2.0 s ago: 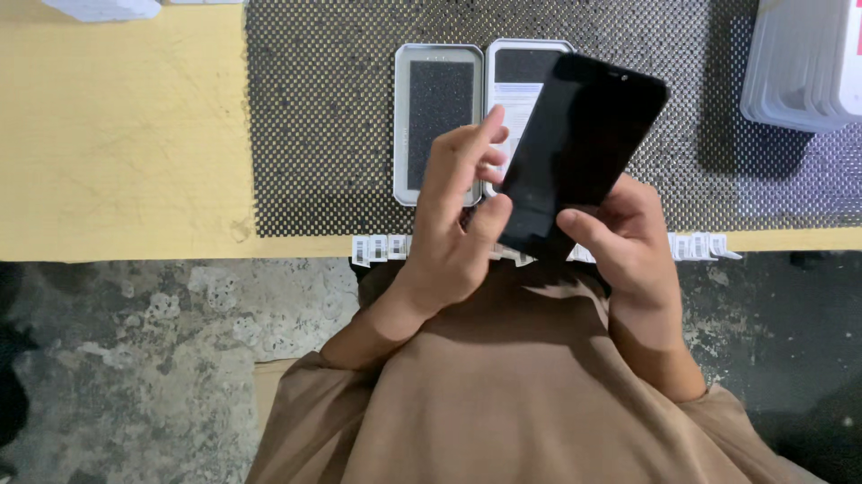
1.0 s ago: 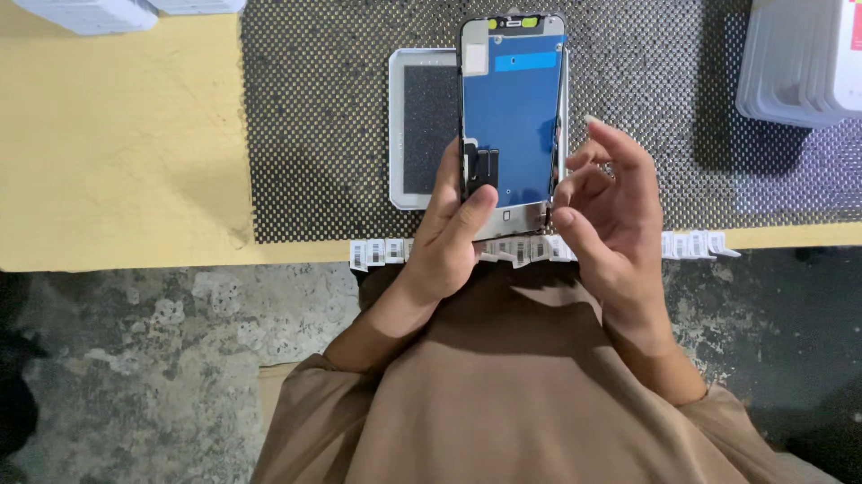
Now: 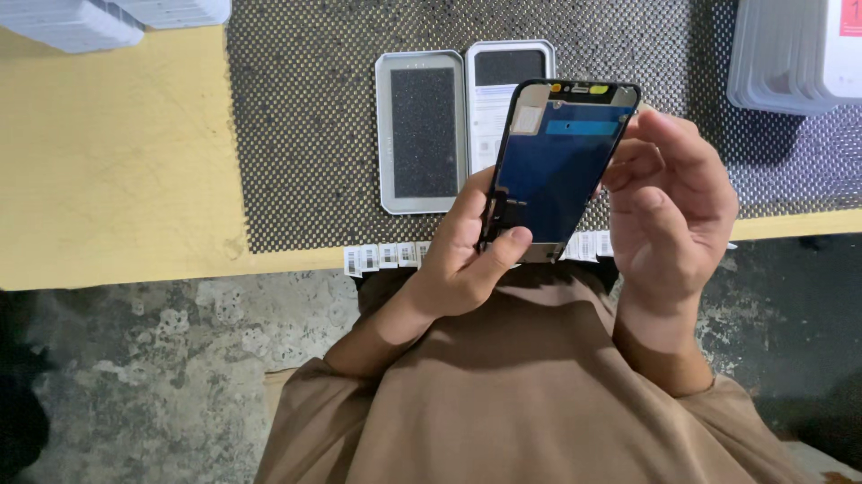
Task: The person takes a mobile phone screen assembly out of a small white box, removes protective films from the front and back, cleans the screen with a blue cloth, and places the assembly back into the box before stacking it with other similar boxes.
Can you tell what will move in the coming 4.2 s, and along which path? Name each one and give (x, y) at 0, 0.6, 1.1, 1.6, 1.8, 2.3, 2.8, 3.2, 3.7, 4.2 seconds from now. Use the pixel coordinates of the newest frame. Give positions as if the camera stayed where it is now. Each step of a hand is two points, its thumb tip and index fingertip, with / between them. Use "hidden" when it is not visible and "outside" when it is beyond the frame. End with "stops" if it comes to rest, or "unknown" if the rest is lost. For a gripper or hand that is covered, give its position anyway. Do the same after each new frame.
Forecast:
phone screen assembly: (556, 169) (560, 170) (566, 179) (566, 180) (566, 179) (560, 175) (538, 162) (530, 157) (529, 161) (539, 172)
left hand: (523, 230)/(525, 167) (531, 236)/(522, 172) (535, 239)/(530, 179) (532, 238)/(529, 180) (533, 239)/(527, 178) (538, 240)/(526, 175) (522, 229)/(476, 139) (518, 230)/(499, 158) (518, 229)/(504, 172) (526, 239)/(515, 189)
right hand: (645, 189)/(649, 115) (651, 186)/(653, 122) (642, 145)/(657, 137) (643, 135)/(663, 135) (644, 136)/(664, 133) (628, 131)/(647, 142) (563, 190)/(574, 195) (564, 217)/(576, 220) (569, 231)/(586, 222) (728, 223)/(712, 228)

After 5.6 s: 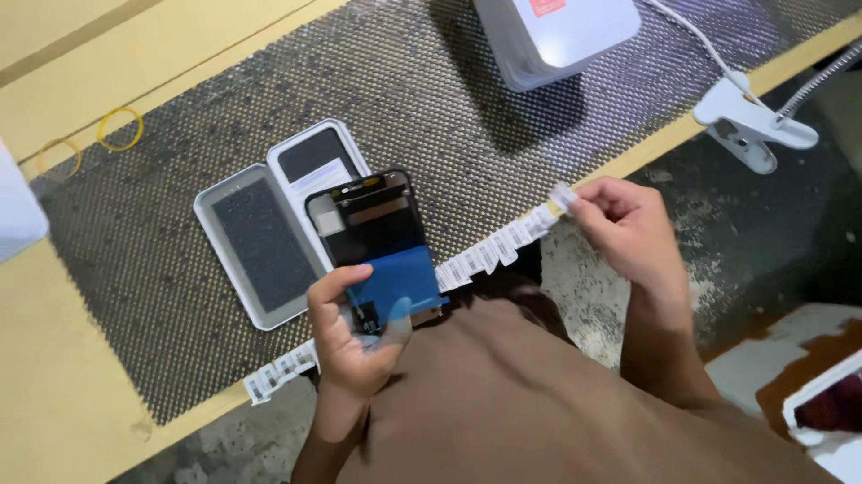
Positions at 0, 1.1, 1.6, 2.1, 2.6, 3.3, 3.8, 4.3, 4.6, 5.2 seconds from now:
phone screen assembly: (377, 253) (381, 252) (378, 252) (373, 257) (412, 260) (379, 262) (402, 260) (350, 267) stops
small white barcode sticker: (564, 196) (348, 276) (341, 271) (331, 278) (350, 289) (357, 265) (347, 288) (322, 272) stops
left hand: (401, 306)/(362, 272) (395, 316)/(367, 281) (393, 304)/(367, 284) (394, 318)/(359, 293) (417, 321)/(390, 286) (397, 321)/(363, 288) (409, 326)/(386, 292) (379, 323)/(287, 267) (373, 325)/(344, 278) (379, 322)/(281, 255)
right hand: (570, 204)/(558, 206) (358, 263)/(382, 249) (348, 260)/(376, 247) (360, 257)/(418, 213) (358, 266)/(362, 157) (389, 257)/(369, 157) (358, 281)/(329, 157) (412, 230)/(417, 197) (398, 319)/(370, 293) (404, 304)/(365, 244)

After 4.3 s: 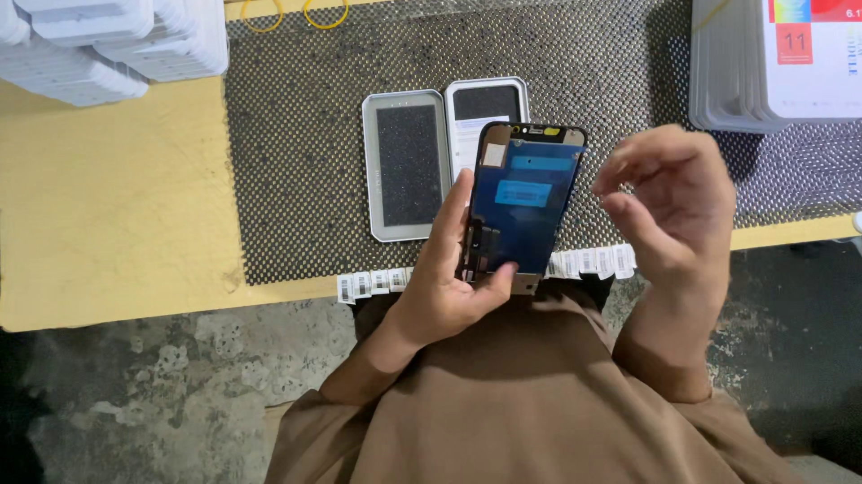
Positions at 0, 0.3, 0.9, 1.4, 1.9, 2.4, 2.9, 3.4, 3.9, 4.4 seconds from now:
phone screen assembly: (520, 206) (526, 205) (522, 206) (539, 213) (472, 157) (491, 138) (489, 125) (490, 145) stops
small white barcode sticker: (523, 194) (527, 194) (522, 194) (542, 205) (469, 143) hidden hidden hidden hidden hidden
left hand: (512, 270)/(469, 180) (512, 268)/(522, 211) (514, 269)/(463, 168) (522, 275)/(496, 178) (480, 249)/(419, 153) (490, 252)/(464, 148) (466, 214)/(437, 154) (471, 204)/(463, 154) (474, 206)/(465, 165) (501, 241)/(481, 199)
right hand: (611, 193)/(633, 164) (552, 270)/(530, 237) (557, 260)/(551, 190) (568, 259)/(567, 175) (481, 281)/(486, 233) (533, 230)/(546, 186) (540, 204)/(540, 154) (514, 235)/(526, 175) (507, 250)/(512, 198) (504, 262)/(511, 201)

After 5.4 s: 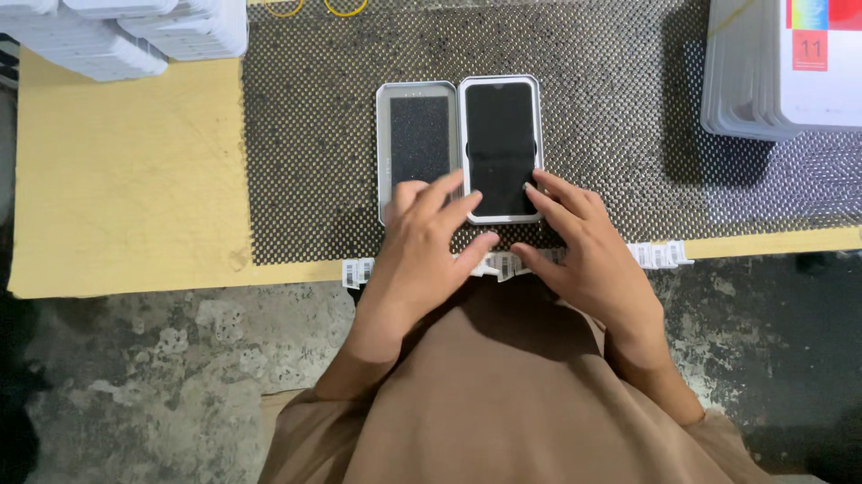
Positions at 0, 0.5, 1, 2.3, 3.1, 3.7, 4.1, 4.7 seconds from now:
white hinged box with red label: (459, 151) (462, 145) (492, 137) (500, 147) (497, 165) (504, 165) (513, 161) (794, 14)
left hand: (493, 237)/(477, 196) (444, 205)/(405, 141) (497, 219)/(482, 161) (480, 222)/(496, 178) (513, 264)/(506, 197) (494, 253)/(482, 173) (494, 260)/(499, 167) (529, 253)/(535, 186)
right hand: (517, 251)/(522, 190) (524, 251)/(529, 192) (525, 245)/(542, 168) (528, 250)/(536, 180) (465, 182)/(464, 149) (478, 233)/(516, 143) (470, 238)/(522, 133) (702, 141)/(819, 0)

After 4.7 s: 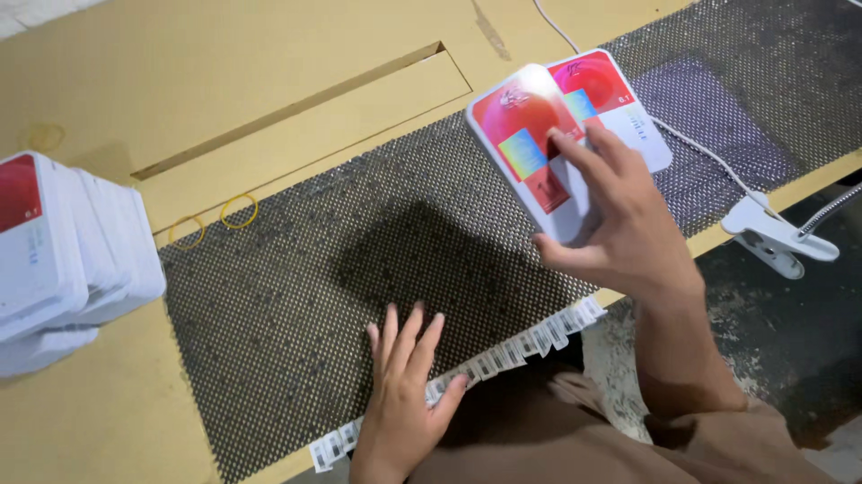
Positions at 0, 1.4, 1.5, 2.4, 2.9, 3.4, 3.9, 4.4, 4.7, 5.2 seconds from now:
stack of white and red boxes: (67, 249) (67, 249) (67, 249) (44, 257) (33, 261) (28, 260) (42, 253) (80, 265) (44, 285) (39, 267)
white hinged box with red label: (22, 235) (22, 235) (22, 235) (4, 241) outside outside (5, 245) (48, 260) (12, 276) (9, 261)
left hand: (462, 374)/(442, 315) (345, 410)/(323, 347) (285, 408)/(263, 364) (25, 357)/(44, 340) (29, 354)/(12, 343) (35, 349)/(16, 331) (79, 344)/(54, 327) outside/(47, 324) outside outside/(1, 258)
right hand: (538, 248)/(557, 136) (343, 374)/(289, 326) (283, 385)/(242, 352) (89, 249)/(92, 250) (89, 251)/(82, 252) (87, 266)/(85, 248) (86, 265)/(84, 246) (131, 241)/(129, 257) outside/(23, 268) (24, 245)/(18, 266)

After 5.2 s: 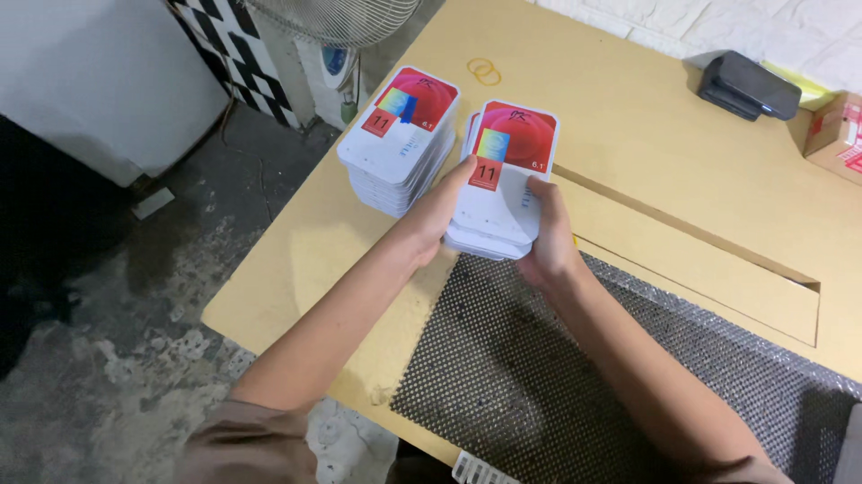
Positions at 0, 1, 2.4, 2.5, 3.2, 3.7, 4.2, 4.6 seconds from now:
stack of white and red boxes: (500, 183) (480, 298) stops
white hinged box with red label: (505, 171) (494, 300) (592, 362) (646, 395) (723, 460) (710, 467) (698, 465) (701, 466)
left hand: (500, 152)/(504, 165) (473, 282)/(496, 283) outside outside outside/(683, 467) outside/(674, 468) outside/(672, 469) outside/(678, 471)
right hand: (528, 174)/(495, 172) (504, 307)/(485, 278) (590, 364)/(571, 337) (634, 405)/(608, 365) outside/(736, 443) outside/(720, 475) outside outside

